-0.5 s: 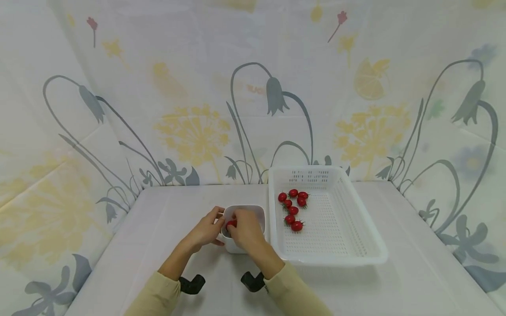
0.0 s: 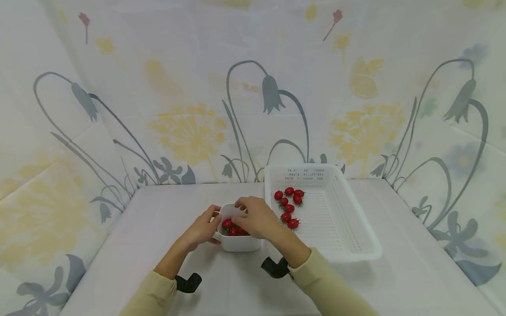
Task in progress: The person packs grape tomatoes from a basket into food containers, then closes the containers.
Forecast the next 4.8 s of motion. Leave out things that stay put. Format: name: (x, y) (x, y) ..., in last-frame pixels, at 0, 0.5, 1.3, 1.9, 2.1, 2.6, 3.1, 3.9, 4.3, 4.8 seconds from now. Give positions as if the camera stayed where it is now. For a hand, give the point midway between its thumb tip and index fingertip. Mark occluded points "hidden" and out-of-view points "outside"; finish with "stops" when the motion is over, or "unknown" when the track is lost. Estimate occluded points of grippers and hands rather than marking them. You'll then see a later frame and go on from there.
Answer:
red grape tomato: (299, 193) hidden hidden (298, 193) (298, 193) (297, 194) (297, 196) (295, 192) (289, 191) (283, 192)
right hand: (236, 213) (263, 196) (293, 191) (299, 196) (299, 197) (296, 201) (299, 197) (295, 190) (292, 189) (286, 190)

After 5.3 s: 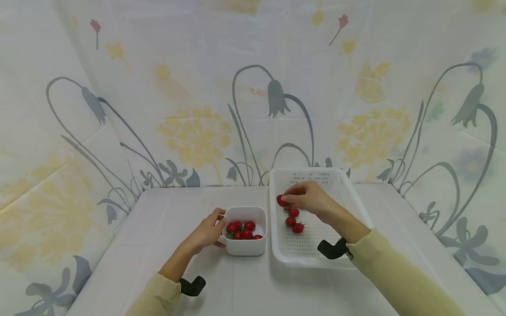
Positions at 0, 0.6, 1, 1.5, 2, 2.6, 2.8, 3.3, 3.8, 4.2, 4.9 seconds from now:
red grape tomato: (281, 200) (259, 213) (243, 221) (234, 228) (229, 231) (228, 232) stops
right hand: (284, 198) (262, 210) (245, 218) (235, 226) (230, 231) (231, 232) (233, 229) (248, 214) (274, 199) (294, 188) (306, 189)

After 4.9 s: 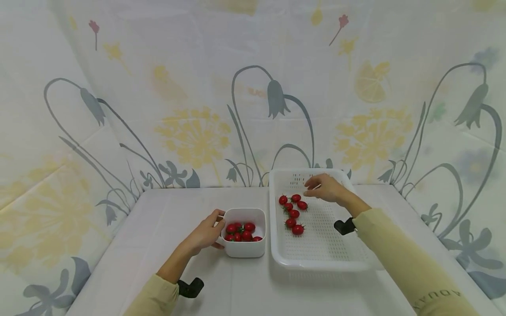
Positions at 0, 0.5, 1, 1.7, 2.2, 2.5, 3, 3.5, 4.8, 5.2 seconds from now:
red grape tomato: (302, 205) (302, 205) (302, 205) (301, 206) (301, 202) (300, 198) (297, 195) (293, 195) (246, 215) (236, 218)
right hand: (306, 190) (306, 197) (303, 203) (301, 206) (301, 200) (301, 197) (300, 195) (296, 195) (249, 213) (238, 215)

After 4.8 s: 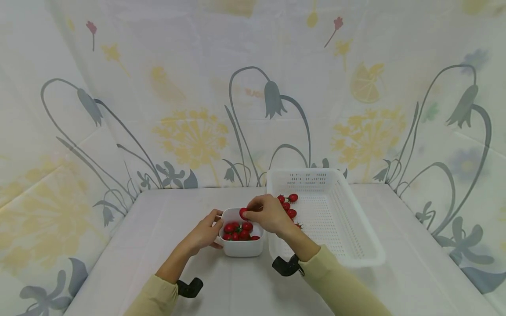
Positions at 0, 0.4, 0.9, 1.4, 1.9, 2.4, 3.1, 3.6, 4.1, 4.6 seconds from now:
red grape tomato: (244, 213) (235, 217) (237, 220) (237, 224) (241, 225) stops
right hand: (247, 212) (237, 214) (237, 220) (237, 224) (247, 208) (277, 186) (292, 192) (295, 200) (295, 201) (295, 197)

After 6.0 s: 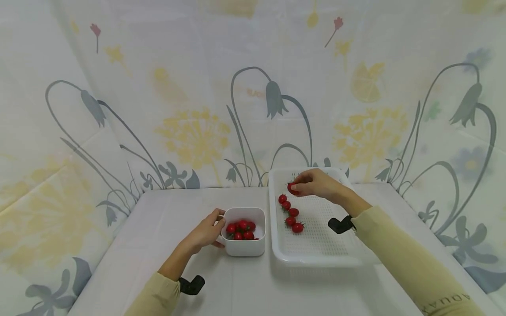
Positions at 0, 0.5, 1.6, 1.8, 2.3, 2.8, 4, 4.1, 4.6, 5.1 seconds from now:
red grape tomato: (293, 188) (286, 189) (260, 208) (254, 211) (238, 220) (234, 227) (241, 227) (242, 235) stops
right hand: (294, 188) (287, 189) (261, 207) (255, 208) (239, 218) (234, 227) (240, 224) (244, 220) (274, 201) (293, 194)

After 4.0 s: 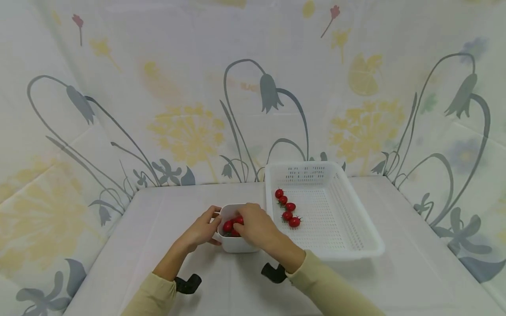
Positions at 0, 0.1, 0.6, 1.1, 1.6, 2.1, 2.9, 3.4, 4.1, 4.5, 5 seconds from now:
red grape tomato: (290, 206) (290, 206) (290, 206) (290, 206) (290, 206) (290, 206) (290, 207) (288, 203) (288, 192) (276, 188) (246, 207)
right hand: (236, 220) (241, 217) (270, 197) (290, 189) (294, 193) (291, 202) (290, 207) (288, 201) (289, 191) (279, 188) (249, 205)

